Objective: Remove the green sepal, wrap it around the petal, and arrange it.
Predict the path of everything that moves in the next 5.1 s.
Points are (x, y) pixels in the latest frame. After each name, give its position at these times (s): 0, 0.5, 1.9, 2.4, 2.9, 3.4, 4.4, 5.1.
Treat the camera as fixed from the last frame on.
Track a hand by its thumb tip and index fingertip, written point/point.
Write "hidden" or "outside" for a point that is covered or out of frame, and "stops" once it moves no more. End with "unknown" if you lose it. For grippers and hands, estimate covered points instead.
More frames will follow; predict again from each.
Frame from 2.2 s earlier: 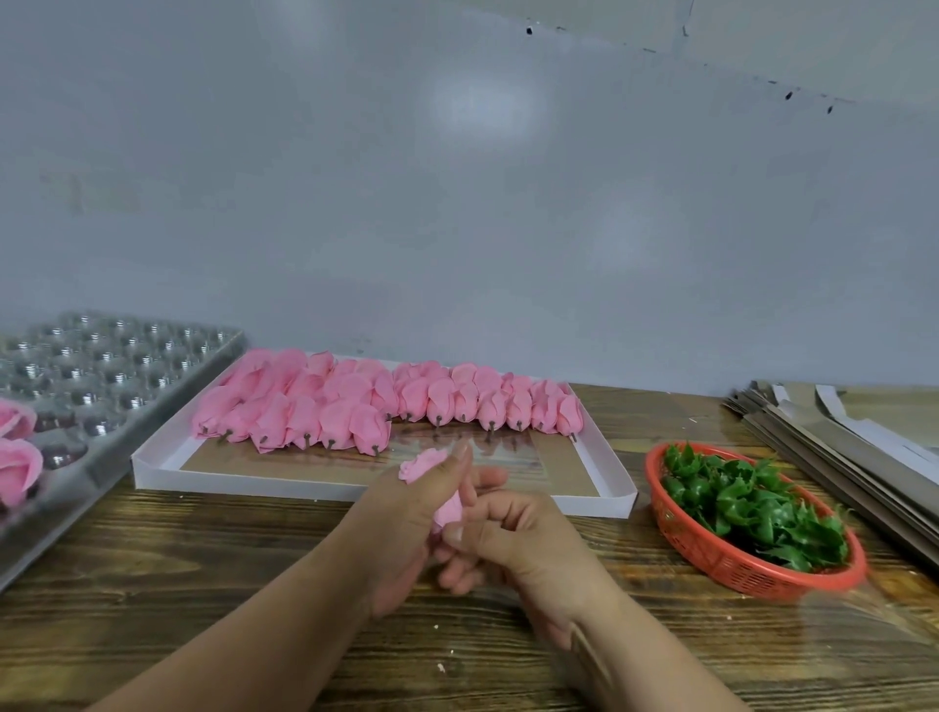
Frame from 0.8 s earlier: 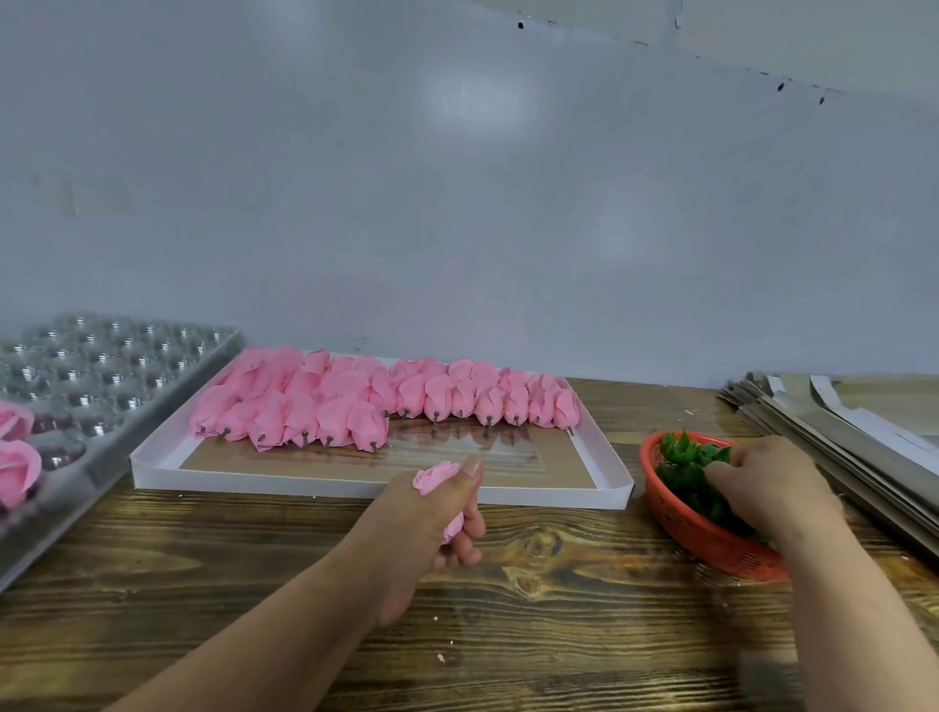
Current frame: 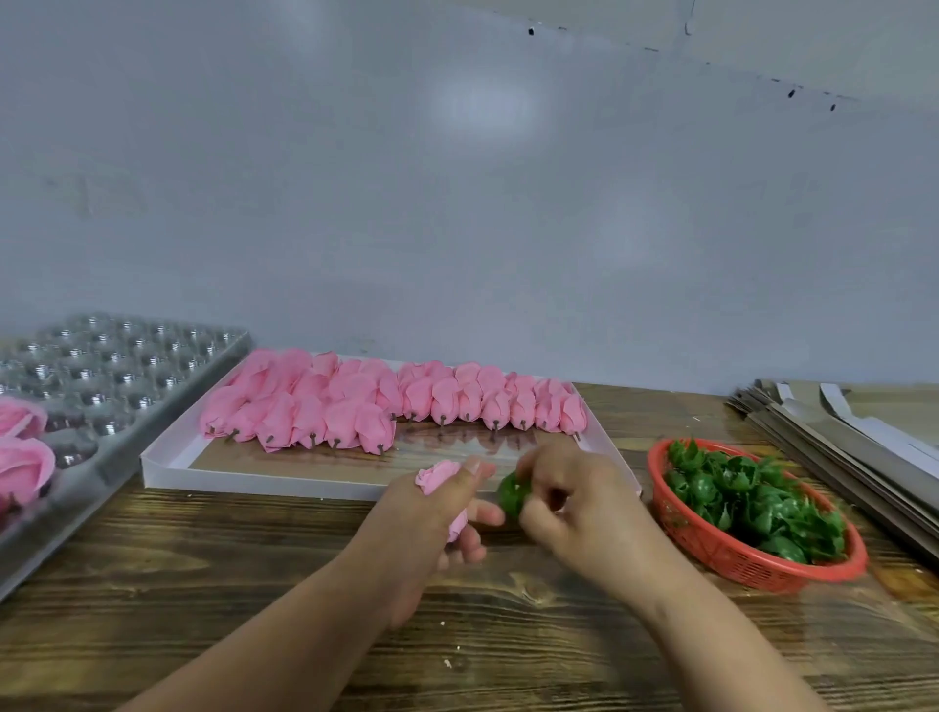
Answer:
pink rose head: (445, 493) (434, 485) (434, 478) (432, 477) (435, 478) (434, 485) (433, 491) (432, 460)
green plastic sepal: (512, 493) (491, 506) (469, 496) (466, 497) (457, 502) (455, 499) (444, 499) hidden
left hand: (482, 457)/(496, 469) (469, 503)/(477, 509) (436, 426)/(473, 477) (433, 428)/(469, 475) (435, 426)/(473, 471) (432, 433)/(489, 460) (434, 446)/(485, 473) (484, 479)/(519, 452)
right hand: (529, 498)/(546, 515) (488, 515)/(475, 480) (448, 519)/(451, 487) (461, 525)/(451, 490) (452, 526)/(447, 499) (450, 511)/(450, 493) (442, 517)/(435, 482) (448, 501)/(456, 487)

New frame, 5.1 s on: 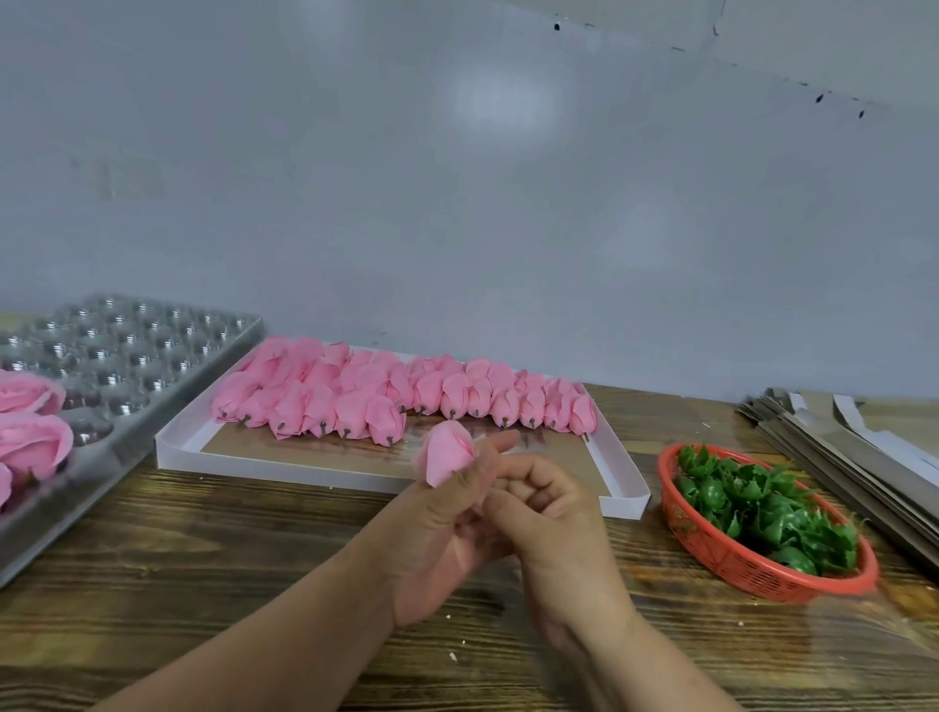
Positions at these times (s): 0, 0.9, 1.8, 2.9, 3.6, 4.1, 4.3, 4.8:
pink rose head: (446, 454) (451, 455) (462, 463) (482, 505) (501, 531) (499, 535) (504, 537) (516, 584)
left hand: (500, 474)/(532, 450) (523, 472)/(536, 470) (529, 491)/(540, 485) (531, 534)/(537, 543) (552, 564)/(553, 503) (548, 572)/(548, 518) (550, 574)/(547, 537) (555, 629)/(572, 557)
right hand: (460, 495)/(469, 482) (454, 514)/(445, 500) (454, 526)/(458, 521) (500, 493)/(486, 483) (509, 518)/(477, 484) (497, 519)/(488, 516) (482, 507)/(501, 523) (492, 574)/(474, 574)

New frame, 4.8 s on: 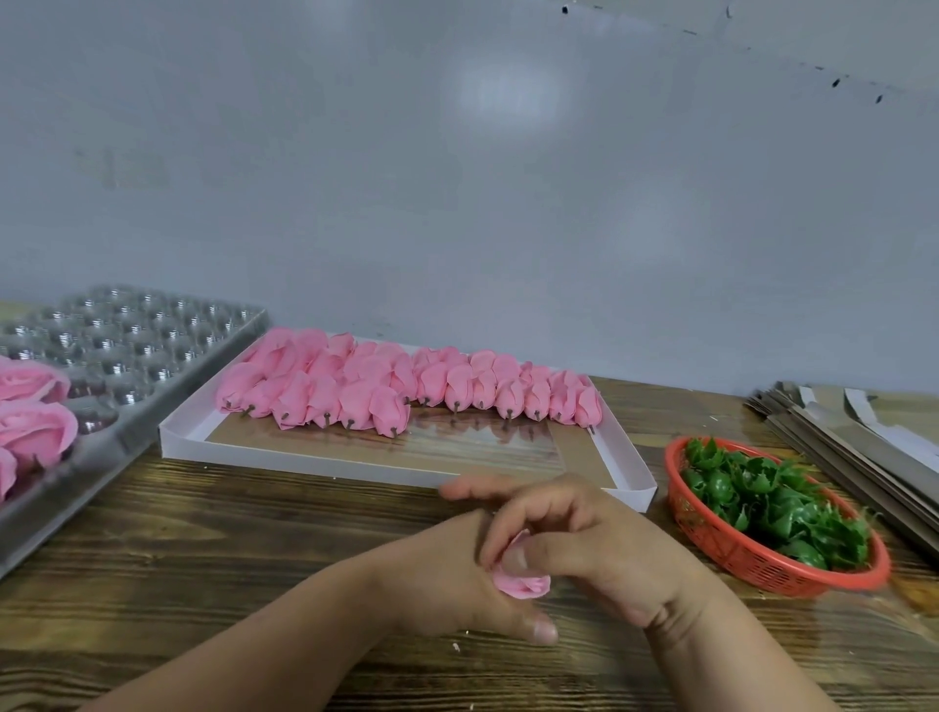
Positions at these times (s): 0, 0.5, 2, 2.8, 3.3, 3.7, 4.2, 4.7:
pink rose head: (521, 575) (488, 497) (482, 488) (442, 456) (454, 443) (469, 445) (313, 375) (50, 360)
green plastic sepal: hidden hidden hidden hidden (473, 500) (486, 496) (339, 414) hidden
left hand: (560, 620)/(578, 548) (544, 530)/(546, 522) (529, 500)/(503, 494) (488, 433)/(486, 477) (494, 426)/(520, 459) (500, 458)/(496, 471) (359, 394)/(349, 389) (117, 411)/(93, 401)
right hand: (496, 565)/(478, 564) (505, 475)/(501, 470) (491, 474)/(494, 502) (448, 517)/(445, 500) (457, 488)/(453, 473) (479, 482)/(473, 483) (441, 526)/(436, 499) (440, 529)/(436, 505)

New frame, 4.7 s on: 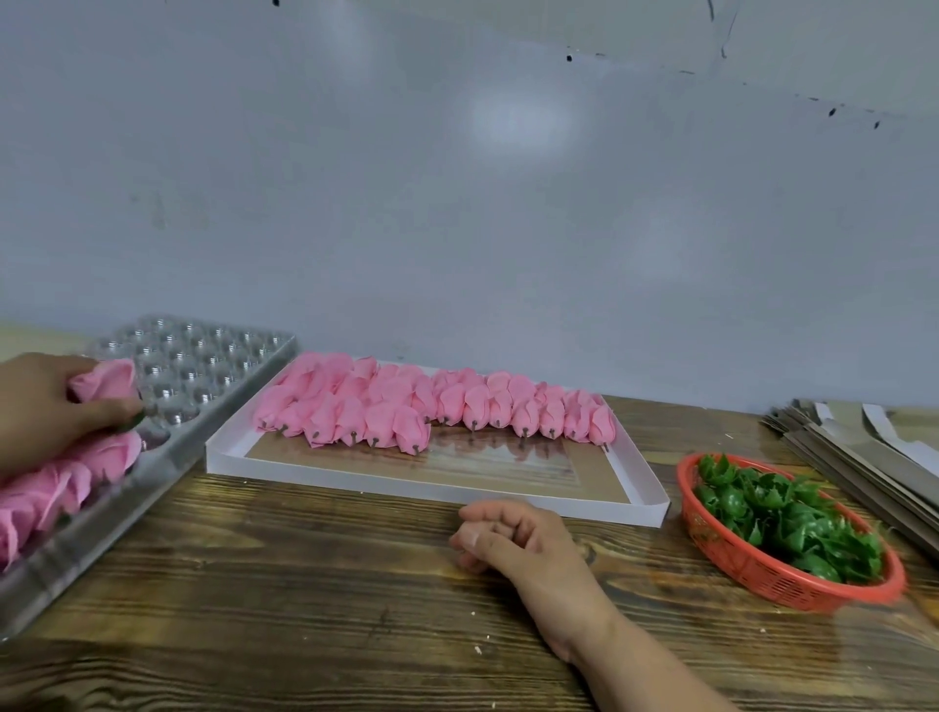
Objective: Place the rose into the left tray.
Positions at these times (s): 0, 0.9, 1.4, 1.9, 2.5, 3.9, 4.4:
pink rose head: (106, 385) (137, 408) (148, 406) (157, 413) (146, 426) stops
left hand: (162, 431)/(141, 422) (151, 434)/(131, 422) (161, 428)/(129, 432) (149, 435)/(128, 435) (134, 430)/(122, 433) (130, 457)/(137, 429) (133, 431)/(126, 432)

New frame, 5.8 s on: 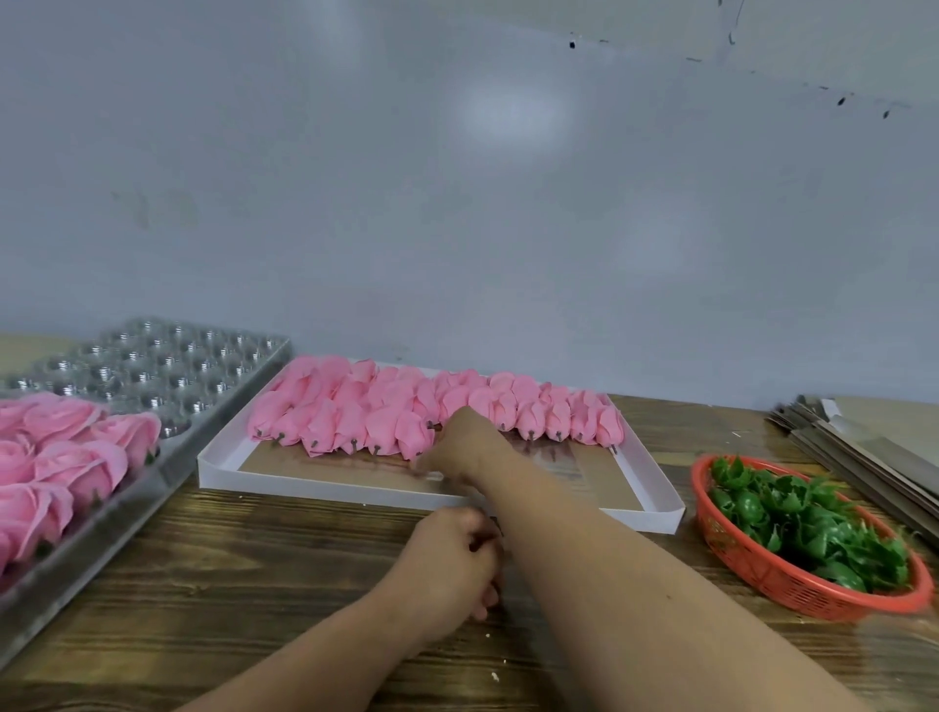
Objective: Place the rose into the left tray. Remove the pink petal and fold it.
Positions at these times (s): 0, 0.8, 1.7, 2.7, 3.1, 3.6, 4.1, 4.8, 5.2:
pink rose head: (414, 436) (456, 443) (477, 500) (491, 499) (494, 486) (486, 493) (494, 491) (494, 496) (489, 490)
left hand: (492, 543)/(513, 554) (498, 505)/(512, 540) (513, 487)/(521, 479) (503, 468)/(542, 493) (565, 519)/(577, 508) (526, 477)/(552, 483) (544, 486)/(566, 492) (530, 478)/(567, 500) (558, 482)/(574, 503)
right hand: (415, 470)/(443, 454) (485, 440)/(500, 441) (497, 542)/(507, 571) (486, 535)/(506, 498) (503, 521)/(498, 506) (472, 552)/(490, 521) (496, 531)/(486, 552) (481, 550)/(477, 518) (488, 547)/(485, 558)

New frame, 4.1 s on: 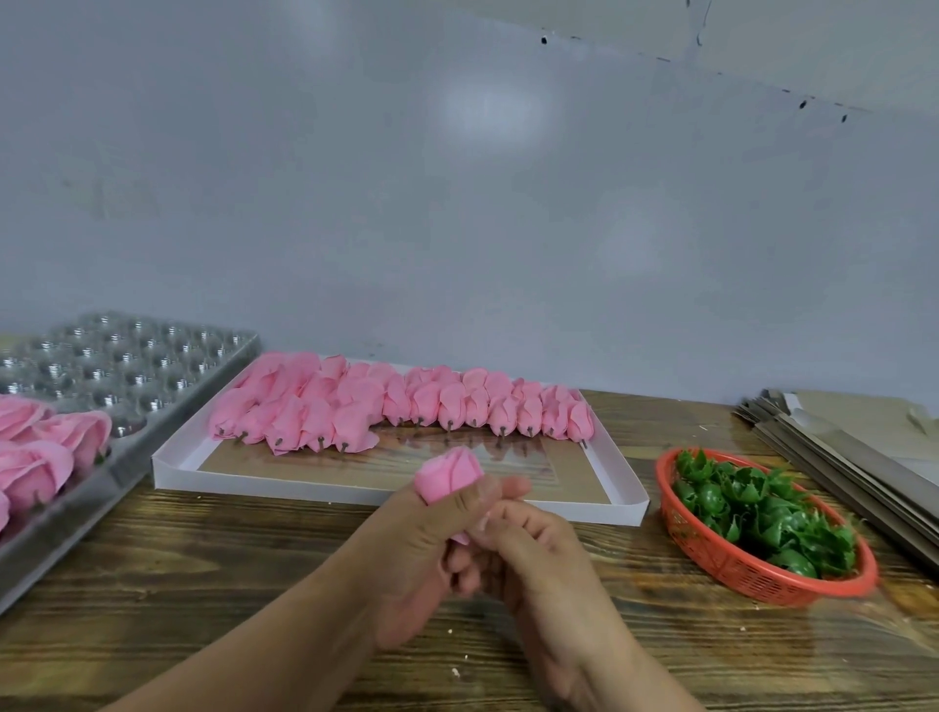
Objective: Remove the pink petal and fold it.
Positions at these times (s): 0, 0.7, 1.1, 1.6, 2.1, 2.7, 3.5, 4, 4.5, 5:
left hand: (504, 480)/(529, 486) (491, 473)/(531, 494) (517, 475)/(536, 496) (515, 490)/(537, 502) (491, 469)/(530, 492) (509, 464)/(529, 498) (515, 466)/(510, 502) (452, 443)/(515, 479) (451, 443)/(493, 476) (456, 447)/(516, 481)
right hand: (456, 526)/(445, 547) (442, 546)/(438, 514) (448, 543)/(445, 554) (445, 544)/(444, 563) (444, 543)/(435, 525) (443, 543)/(438, 542) (442, 543)/(447, 556) (439, 540)/(468, 539) (438, 541)/(441, 494) (441, 541)/(461, 521)

